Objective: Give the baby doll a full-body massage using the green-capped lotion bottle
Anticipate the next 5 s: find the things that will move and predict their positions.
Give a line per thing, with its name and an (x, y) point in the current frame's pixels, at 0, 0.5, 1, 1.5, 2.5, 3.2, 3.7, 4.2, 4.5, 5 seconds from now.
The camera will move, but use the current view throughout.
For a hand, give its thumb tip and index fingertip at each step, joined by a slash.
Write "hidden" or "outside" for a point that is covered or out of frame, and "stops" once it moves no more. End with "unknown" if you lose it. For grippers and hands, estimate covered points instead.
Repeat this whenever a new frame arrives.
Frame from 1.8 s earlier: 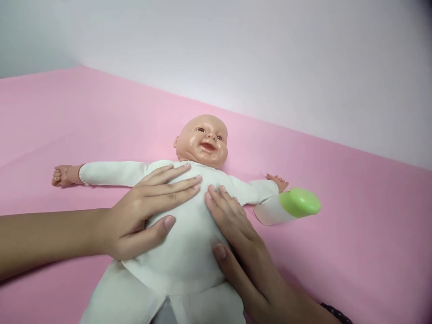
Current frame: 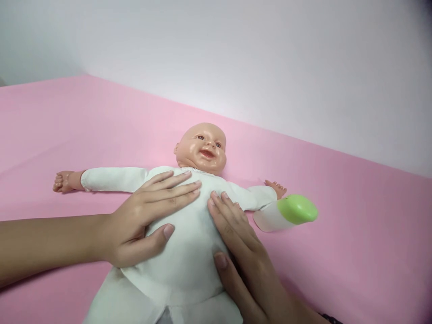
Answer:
baby doll in white outfit: (189, 232) (189, 232) (189, 232) (188, 235) (188, 235) (185, 232) (185, 228) (183, 218) (181, 217) (180, 225)
green-capped lotion bottle: (286, 213) (286, 213) (286, 213) (286, 213) (312, 227) (324, 232) stops
left hand: (170, 230)/(204, 194) (168, 232)/(210, 208) (176, 219)/(199, 177) (174, 204)/(187, 167) (174, 194)/(183, 165) (167, 194)/(182, 168) (164, 190)/(177, 168) (128, 189)/(140, 164) (102, 176)/(104, 159) (149, 164)/(151, 156)
right hand: (217, 254)/(212, 201) (217, 253)/(199, 215) (217, 249)/(226, 196) (218, 246)/(228, 197) (239, 206)/(239, 188) (247, 191)/(250, 180) (253, 188)/(262, 175) unknown

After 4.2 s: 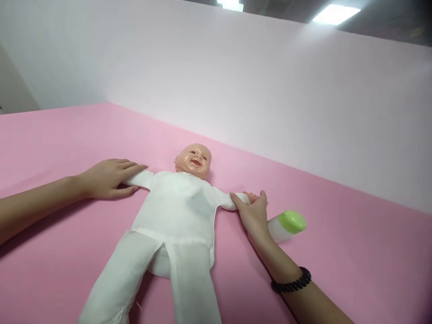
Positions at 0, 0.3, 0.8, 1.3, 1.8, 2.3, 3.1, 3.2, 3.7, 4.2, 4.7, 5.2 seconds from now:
left hand: (139, 187)/(150, 170) (123, 175)/(124, 165) (161, 166)/(161, 163) (159, 183)/(170, 174) (156, 162)/(154, 155) (159, 171)/(161, 159) (162, 174)/(166, 162) (160, 167)/(161, 157) (162, 175)/(166, 166) (157, 163)/(158, 164) (164, 178)/(170, 169) (160, 166)/(161, 168)

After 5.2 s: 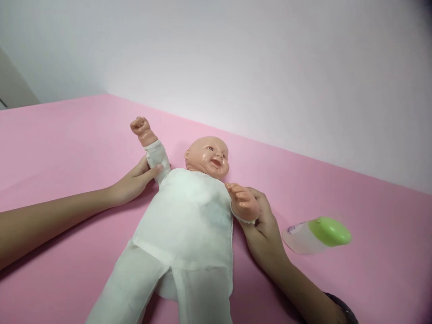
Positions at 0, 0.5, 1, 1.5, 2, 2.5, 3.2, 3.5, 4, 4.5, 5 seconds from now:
left hand: (163, 164)/(165, 165) (164, 164)/(164, 167) (166, 168)/(163, 169) (167, 170)/(164, 167) stops

